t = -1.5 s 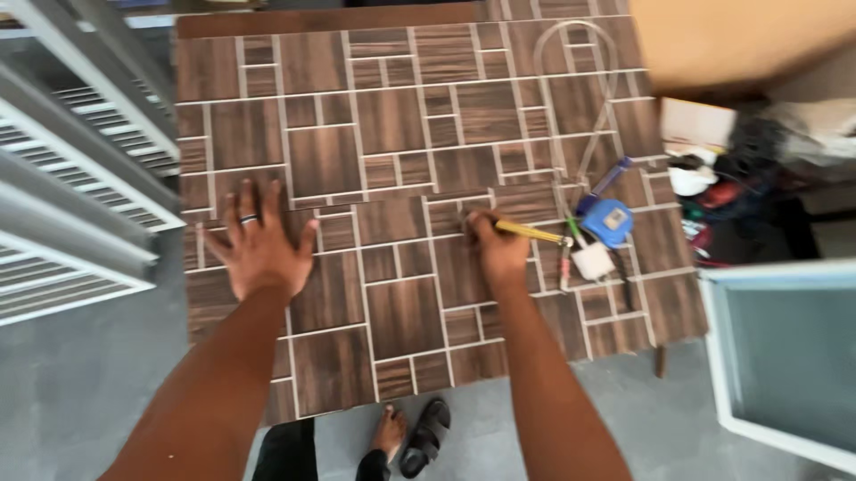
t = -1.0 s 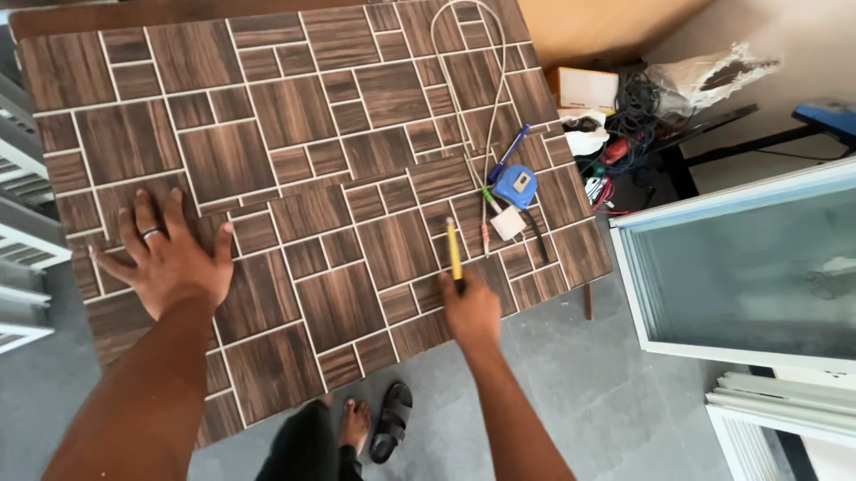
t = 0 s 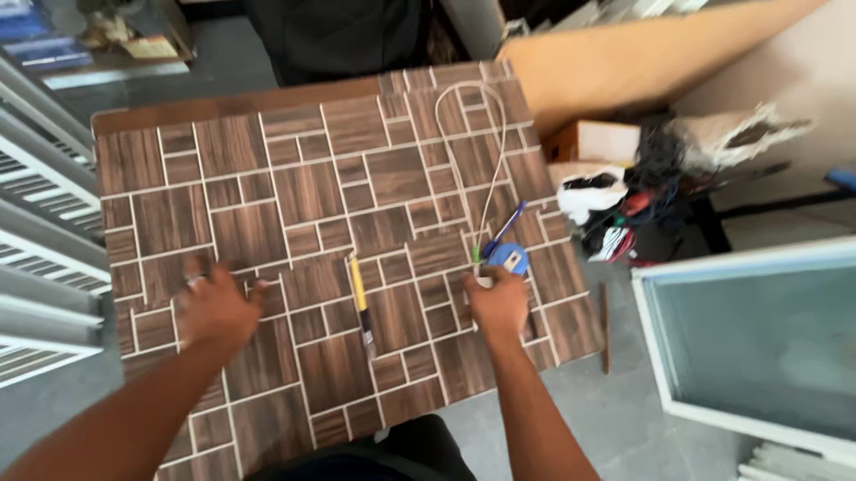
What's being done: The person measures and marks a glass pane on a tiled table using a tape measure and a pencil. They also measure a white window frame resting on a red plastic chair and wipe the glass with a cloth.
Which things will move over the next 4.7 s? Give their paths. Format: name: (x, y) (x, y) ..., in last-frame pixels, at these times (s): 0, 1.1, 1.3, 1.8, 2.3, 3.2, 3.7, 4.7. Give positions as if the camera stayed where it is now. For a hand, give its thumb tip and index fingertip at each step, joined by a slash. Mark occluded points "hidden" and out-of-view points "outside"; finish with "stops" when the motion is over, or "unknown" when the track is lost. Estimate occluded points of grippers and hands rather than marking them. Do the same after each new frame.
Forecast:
white charger with cable: (484, 279) (406, 231) (347, 110) (383, 120) (410, 176) (433, 48) (400, 95) (351, 47)
left hand: (264, 284)/(220, 265) (434, 170)/(424, 186) (352, 64)/(356, 71) (383, 69)/(390, 77) (440, 134)/(434, 144) (383, 43)/(354, 47) (360, 71)/(340, 69) (354, 80)/(345, 81)
right hand: (464, 274)/(482, 267) (472, 126)/(459, 109) (432, 214)/(419, 210) (423, 213)/(409, 203) (428, 129)/(419, 125) (421, 16)/(418, 21) (377, 71)/(377, 79) (352, 15)/(349, 23)

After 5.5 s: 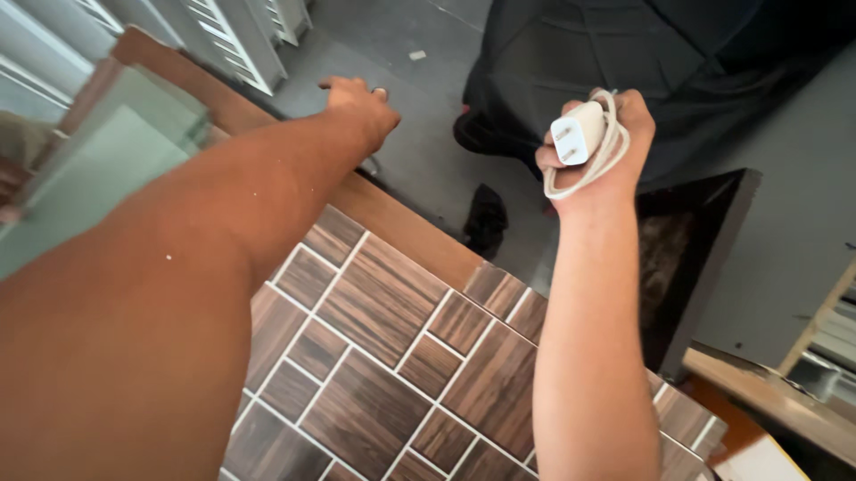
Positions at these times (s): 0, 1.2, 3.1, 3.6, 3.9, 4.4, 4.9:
white charger with cable: (579, 136) (414, 186) hidden hidden hidden hidden hidden
table drawer with metal handle: (366, 163) (372, 99) hidden hidden hidden hidden hidden
black smartphone: hidden hidden hidden hidden hidden outside (573, 464)
left hand: (365, 138)/(383, 120) (445, 27)/(457, 27) outside outside outside outside outside
right hand: (611, 100)/(599, 107) (533, 90)/(542, 87) unknown

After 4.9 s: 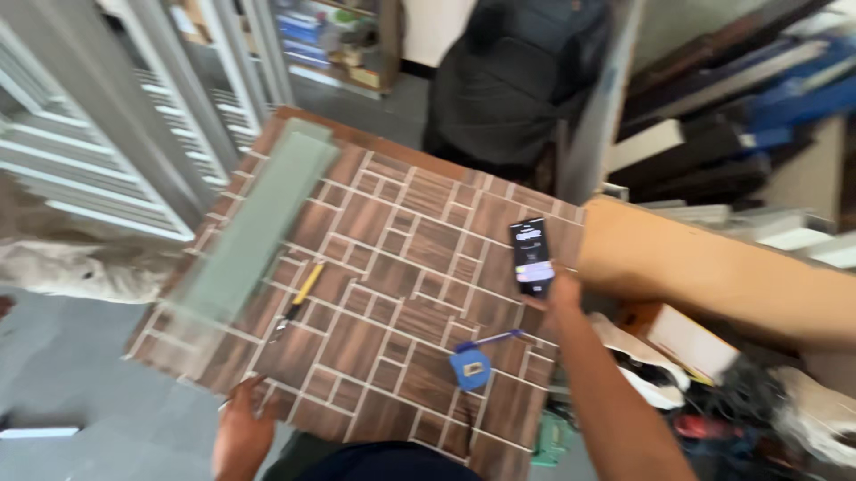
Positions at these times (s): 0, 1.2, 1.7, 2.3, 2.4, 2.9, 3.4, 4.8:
blue tape measure: (471, 367) (385, 298) (199, 300) outside outside outside outside outside
left hand: (272, 399)/(259, 375) (185, 356)/(166, 334) (114, 422)/(120, 407) outside outside outside outside outside
right hand: (553, 260)/(542, 262) (394, 309)/(416, 286) (232, 304)/(248, 267) outside outside outside outside outside

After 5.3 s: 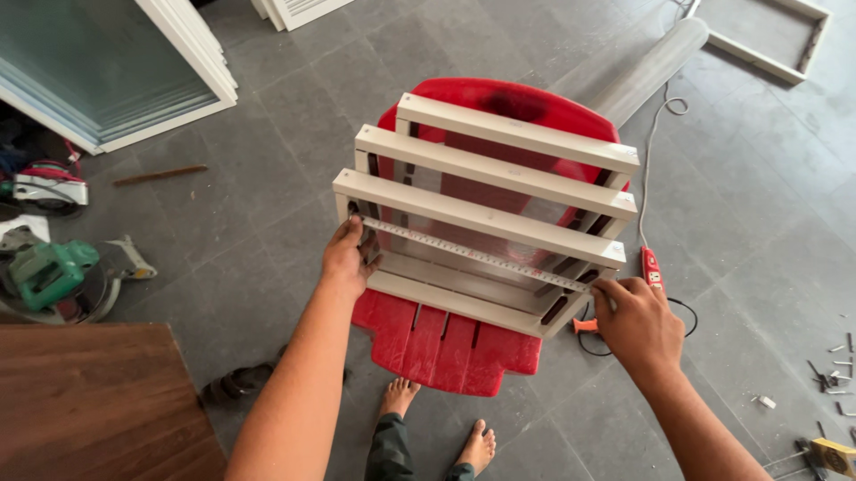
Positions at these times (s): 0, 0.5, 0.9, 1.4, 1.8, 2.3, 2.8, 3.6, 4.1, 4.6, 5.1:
blue tape measure: (597, 290) (598, 288) (618, 293) (626, 292) (624, 293) (616, 292) (616, 291) (609, 291) (609, 288) stops
right hand: (596, 292)/(597, 286) (597, 290)/(598, 285) (617, 295)/(620, 291) (627, 293)/(633, 291) (618, 290)/(631, 294) (615, 290)/(631, 294) (611, 286)/(632, 292) (605, 286)/(626, 292) (604, 288)/(627, 294) (608, 287)/(630, 293) (610, 286)/(633, 289)

